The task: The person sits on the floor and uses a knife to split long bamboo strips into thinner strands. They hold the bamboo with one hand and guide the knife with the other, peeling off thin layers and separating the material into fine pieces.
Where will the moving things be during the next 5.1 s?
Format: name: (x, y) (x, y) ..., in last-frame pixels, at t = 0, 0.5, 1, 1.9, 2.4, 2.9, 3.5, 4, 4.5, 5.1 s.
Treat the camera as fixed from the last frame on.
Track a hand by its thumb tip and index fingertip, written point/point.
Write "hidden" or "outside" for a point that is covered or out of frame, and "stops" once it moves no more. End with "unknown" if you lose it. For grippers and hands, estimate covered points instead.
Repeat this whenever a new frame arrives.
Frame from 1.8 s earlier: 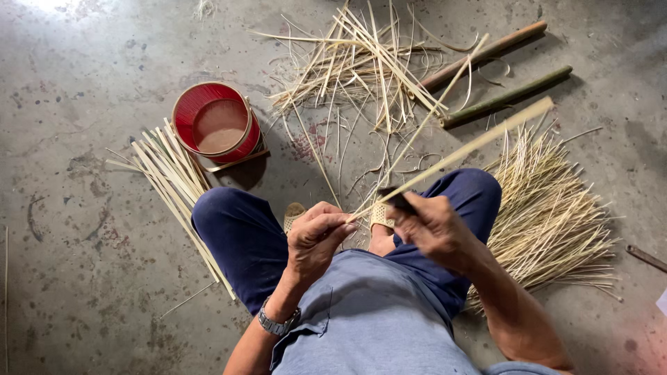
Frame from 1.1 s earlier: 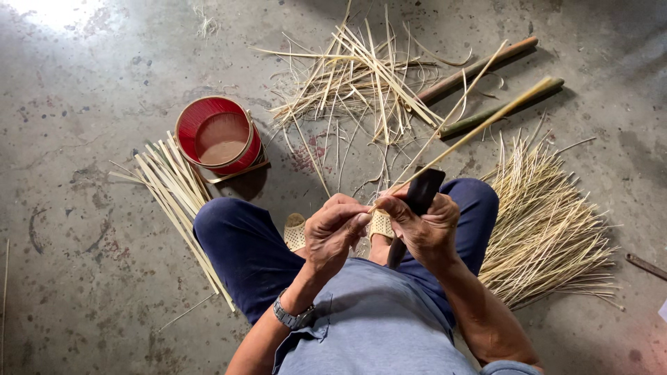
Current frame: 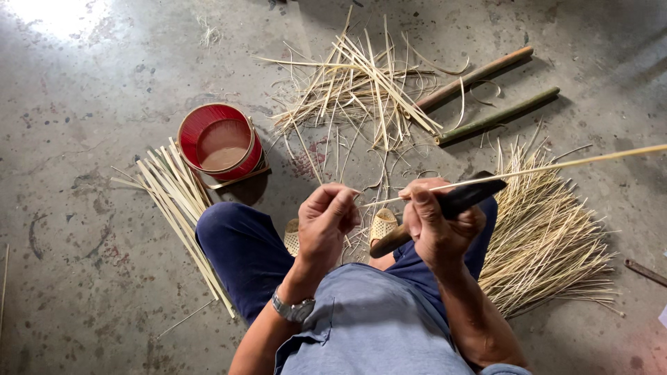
dark-bladed knife with wooden handle: (442, 209) (398, 201) (407, 199) (379, 206) (376, 211) (385, 211) (394, 210) (367, 217) (371, 213) (379, 208)
long thin bamboo strip: (516, 174) (468, 100) (492, 128) (427, 104) (465, 156) (471, 160) (468, 160) (448, 109) (446, 118) (445, 127)
thin peeled bamboo strand: hidden (395, 67) (374, 100) (341, 149) (307, 141) (274, 135) (288, 151) (299, 165) (279, 163) (294, 175)
left hand: (344, 195)/(351, 196) (346, 212)/(355, 216) (335, 212)/(351, 209) (333, 221)/(345, 222) (323, 213)/(329, 215) (331, 228)/(342, 221) (331, 224)/(339, 222) (324, 212)/(334, 216) (312, 216)/(324, 215) (316, 212)/(328, 210)
right hand: (423, 192)/(420, 197) (372, 193)/(368, 194) (389, 187)/(391, 184) (352, 199)/(350, 200) (349, 199)/(344, 199) (360, 201)/(357, 200) (373, 201)/(370, 200) (342, 213)/(338, 210) (349, 212)/(345, 212) (359, 203)/(353, 200)

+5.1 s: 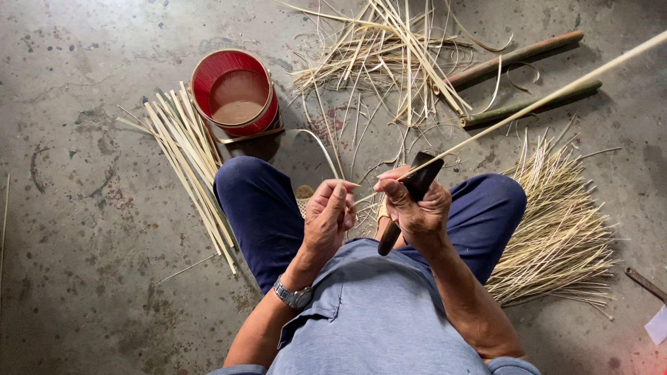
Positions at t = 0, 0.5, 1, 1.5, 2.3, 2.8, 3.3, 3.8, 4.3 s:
dark-bladed knife with wooden handle: (411, 196) (397, 199) (398, 199) (390, 200) (389, 203) (387, 199) (417, 194) (462, 203) (610, 320)
long thin bamboo strip: (505, 121) (511, 161) (510, 169) (511, 151) (509, 161) (506, 205) (520, 172) (574, 162) outside
thin peeled bamboo strand: (321, 145) (316, 92) (316, 139) (334, 137) (330, 141) (316, 135) (297, 104) (331, 132) (577, 148)
left hand: (338, 188)/(351, 187) (348, 193)/(361, 202) (343, 194)/(355, 195) (339, 187)/(353, 183) (342, 190)/(349, 193) (342, 191)/(350, 191) (327, 188)/(334, 193) (370, 186)/(376, 183) (513, 216)/(507, 215)
right hand: (391, 187)/(384, 183) (370, 196)/(366, 190) (372, 192)/(368, 190) (365, 196)/(358, 189) (363, 200)/(356, 196) (363, 196)/(357, 193) (397, 182)/(389, 188) (442, 185)/(436, 181) (605, 291)/(599, 288)

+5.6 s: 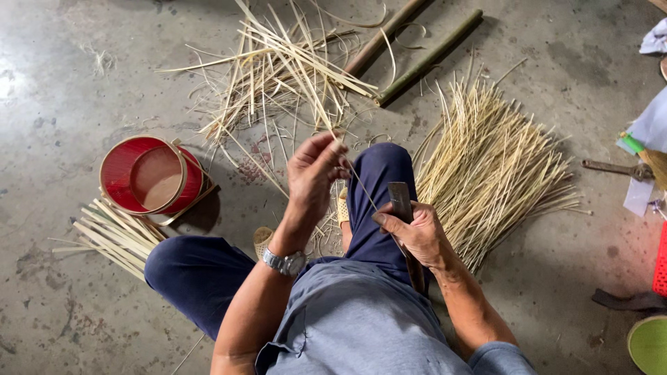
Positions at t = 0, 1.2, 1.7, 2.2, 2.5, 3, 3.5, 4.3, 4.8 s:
dark-bladed knife with wooden handle: (405, 227) (366, 237) (351, 251) (357, 247) (353, 248) (349, 259) (352, 259) (346, 258) (351, 252)
long thin bamboo strip: (339, 146) (367, 123) (389, 130) (407, 136) (416, 132) (412, 162) (389, 172) (354, 187) (334, 213)
left hand: (335, 147)/(339, 136) (301, 219)/(312, 218) (302, 256)/(307, 257) (295, 271)/(298, 257) (301, 256)/(301, 245) (297, 258)/(294, 248) (294, 279)/(290, 271) (303, 265)/(298, 256) (296, 286)/(289, 282)
right hand: (379, 219)/(375, 218) (353, 228)/(339, 192) (328, 237)/(308, 217) (343, 234)/(327, 215) (340, 234)/(324, 217) (331, 248)/(315, 234) (338, 246)/(322, 229) (331, 251)/(318, 245) (340, 243)/(321, 231)

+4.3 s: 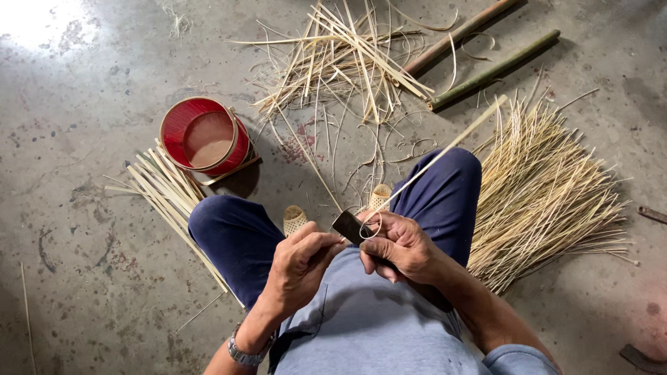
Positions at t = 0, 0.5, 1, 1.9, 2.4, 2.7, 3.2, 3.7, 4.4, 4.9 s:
dark-bladed knife with wooden handle: (381, 253) (389, 248) (405, 226) (467, 176) (431, 185) (432, 190) (522, 190) (493, 244) (515, 241) (374, 225)
long thin bamboo strip: (406, 185) (382, 206) (348, 237) (308, 249) (309, 243) (301, 232) hidden hidden hidden hidden
left hand: (342, 249)/(340, 239) (332, 267)/(326, 261) (308, 281)/(307, 275) (284, 278)/(281, 273) (279, 278)/(277, 269) (261, 259)/(260, 251) (251, 232)/(226, 221) (300, 235)/(300, 217) (324, 213)/(321, 205) (324, 209)/(318, 213)
right hand: (368, 242)/(355, 234) (380, 237)/(362, 221) (401, 214)/(386, 195) (442, 138)/(439, 136) (405, 172)/(405, 176) (407, 176)/(405, 182) (530, 152)/(527, 155) (516, 235)/(518, 231) (532, 199)/(518, 192) (356, 200)/(345, 204)

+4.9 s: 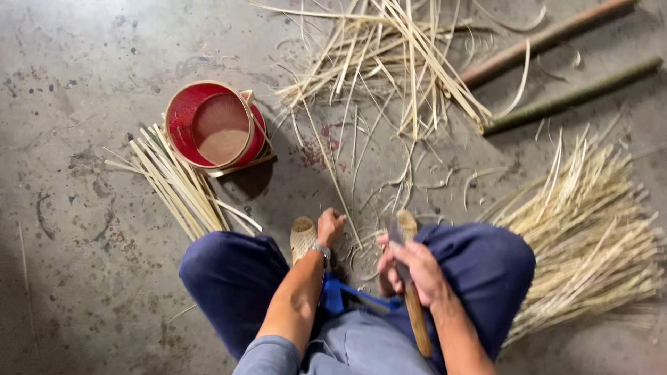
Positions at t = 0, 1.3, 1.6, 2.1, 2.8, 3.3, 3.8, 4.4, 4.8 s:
dark-bladed knife with wooden handle: (406, 276) (393, 290) (385, 291) (424, 307) outside outside outside outside outside
pale straight bamboo strip: (332, 175) (300, 182) (233, 227) (100, 232) (339, 346) (311, 360) outside outside outside
left hand: (349, 211)/(341, 213) (341, 230)/(342, 220) (217, 238)/(227, 217) outside outside outside outside outside outside
right hand: (392, 242)/(377, 238) (366, 263)/(364, 254) (362, 289)/(365, 288) (413, 274)/(401, 268) outside/(410, 365) outside outside outside outside

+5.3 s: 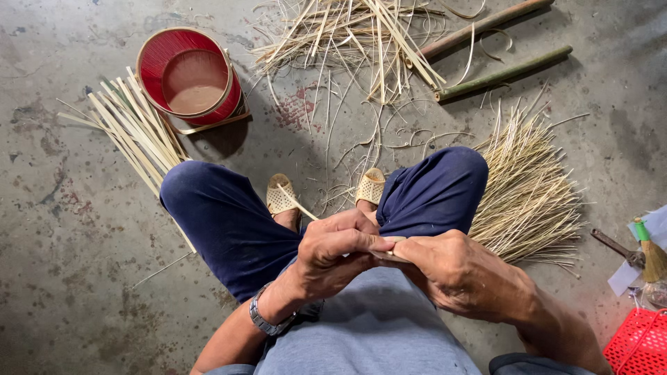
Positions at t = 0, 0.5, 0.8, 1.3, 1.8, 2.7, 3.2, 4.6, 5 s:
dark-bladed knife with wooden handle: (398, 259) (398, 256) (397, 254) (397, 251) (406, 241) (402, 235) (403, 225) (385, 220) (373, 224)
pale straight bamboo strip: (339, 231) (369, 247) (369, 241) (383, 246) (403, 239) (450, 233) (461, 222) (471, 181) (471, 196)
left hand: (390, 259)/(393, 245) (375, 257)/(371, 238) (370, 256)/(367, 225) (379, 253)/(380, 236) (361, 247)/(358, 233) (364, 246)/(361, 232) (362, 239)/(359, 218) (359, 237)/(353, 226) (363, 238)/(363, 227)
right hand: (415, 271)/(393, 254) (400, 266)/(395, 256) (409, 263)/(400, 247) (403, 261)/(386, 248) (418, 255)/(406, 244) (411, 251)/(400, 244) (402, 243)/(394, 233) (389, 235)/(372, 226) (381, 238)/(368, 228)

